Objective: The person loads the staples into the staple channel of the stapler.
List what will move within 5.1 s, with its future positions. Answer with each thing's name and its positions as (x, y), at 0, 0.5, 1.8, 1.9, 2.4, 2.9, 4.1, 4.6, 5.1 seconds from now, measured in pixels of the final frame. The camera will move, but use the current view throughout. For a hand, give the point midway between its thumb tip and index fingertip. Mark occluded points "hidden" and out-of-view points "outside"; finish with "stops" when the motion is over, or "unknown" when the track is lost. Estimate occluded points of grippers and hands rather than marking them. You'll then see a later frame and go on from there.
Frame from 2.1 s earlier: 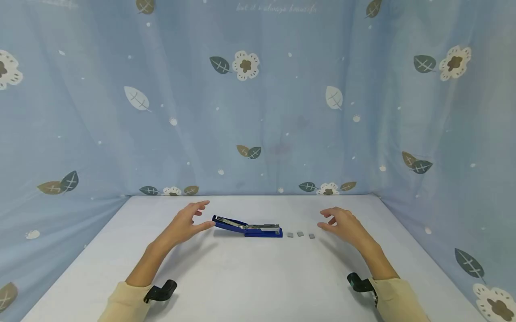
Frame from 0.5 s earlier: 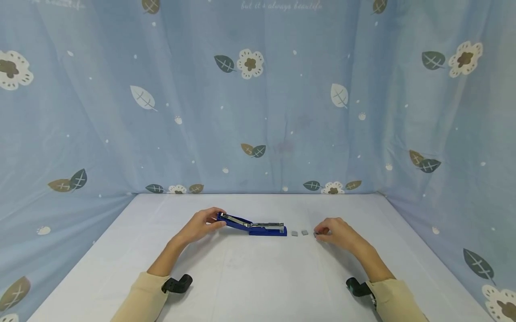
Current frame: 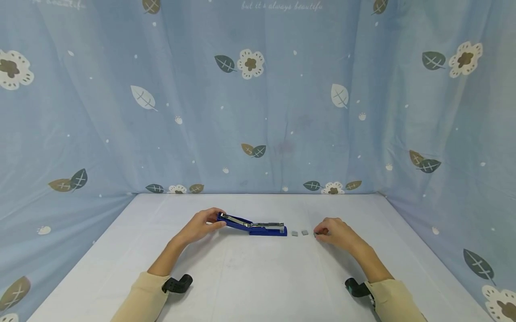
small silver staple strip: (316, 233) (316, 234) (317, 233) (317, 233) (317, 231) (315, 228) (312, 224) (310, 222) (305, 221)
right hand: (316, 238) (316, 239) (317, 236) (317, 236) (317, 235) (315, 232) (313, 227) (311, 226) (306, 224)

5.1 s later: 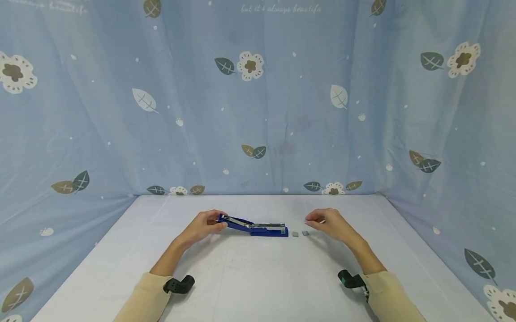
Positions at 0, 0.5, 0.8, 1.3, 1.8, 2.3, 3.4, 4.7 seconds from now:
small silver staple strip: (306, 221) (300, 218) (297, 218) (294, 219) (290, 218) (286, 219) (282, 223) (282, 225)
right hand: (306, 224) (301, 222) (297, 222) (293, 221) (290, 221) (286, 222) (281, 226) (281, 228)

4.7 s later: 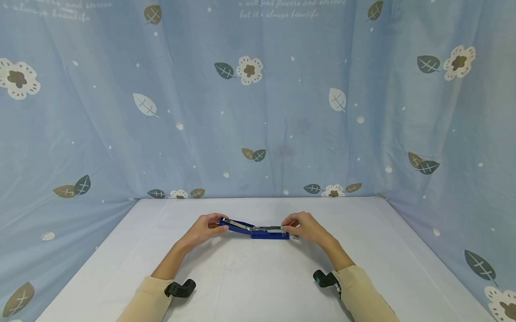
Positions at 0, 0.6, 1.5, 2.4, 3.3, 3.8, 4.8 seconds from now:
right hand: (281, 230) (282, 230) (282, 230) (284, 223) (291, 222) (300, 226) (304, 229)

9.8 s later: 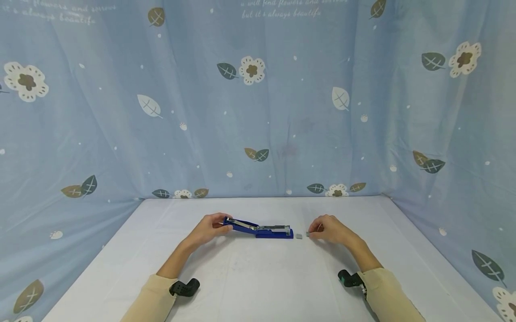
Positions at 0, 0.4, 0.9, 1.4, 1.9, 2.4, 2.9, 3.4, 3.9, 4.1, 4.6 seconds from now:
small silver staple strip: (309, 234) (308, 233) (308, 231) (306, 228) (304, 226) (302, 225) (301, 225) (298, 225) (293, 224) (291, 222) (289, 223)
right hand: (309, 237) (310, 236) (309, 234) (307, 232) (305, 231) (303, 230) (301, 230) (298, 229) (293, 227) (291, 227) (288, 226)

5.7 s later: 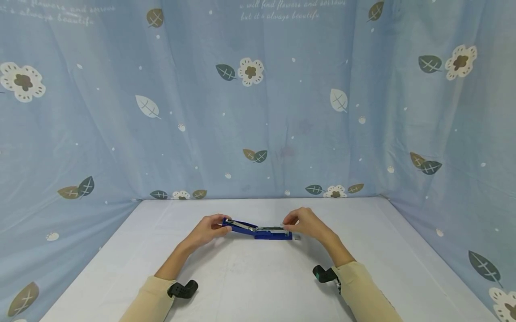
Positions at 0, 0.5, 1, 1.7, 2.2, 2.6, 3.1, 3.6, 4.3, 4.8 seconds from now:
right hand: (283, 229) (280, 230) (280, 231) (279, 231) (279, 232) (280, 231) (280, 231) (281, 231) (287, 232) (294, 233)

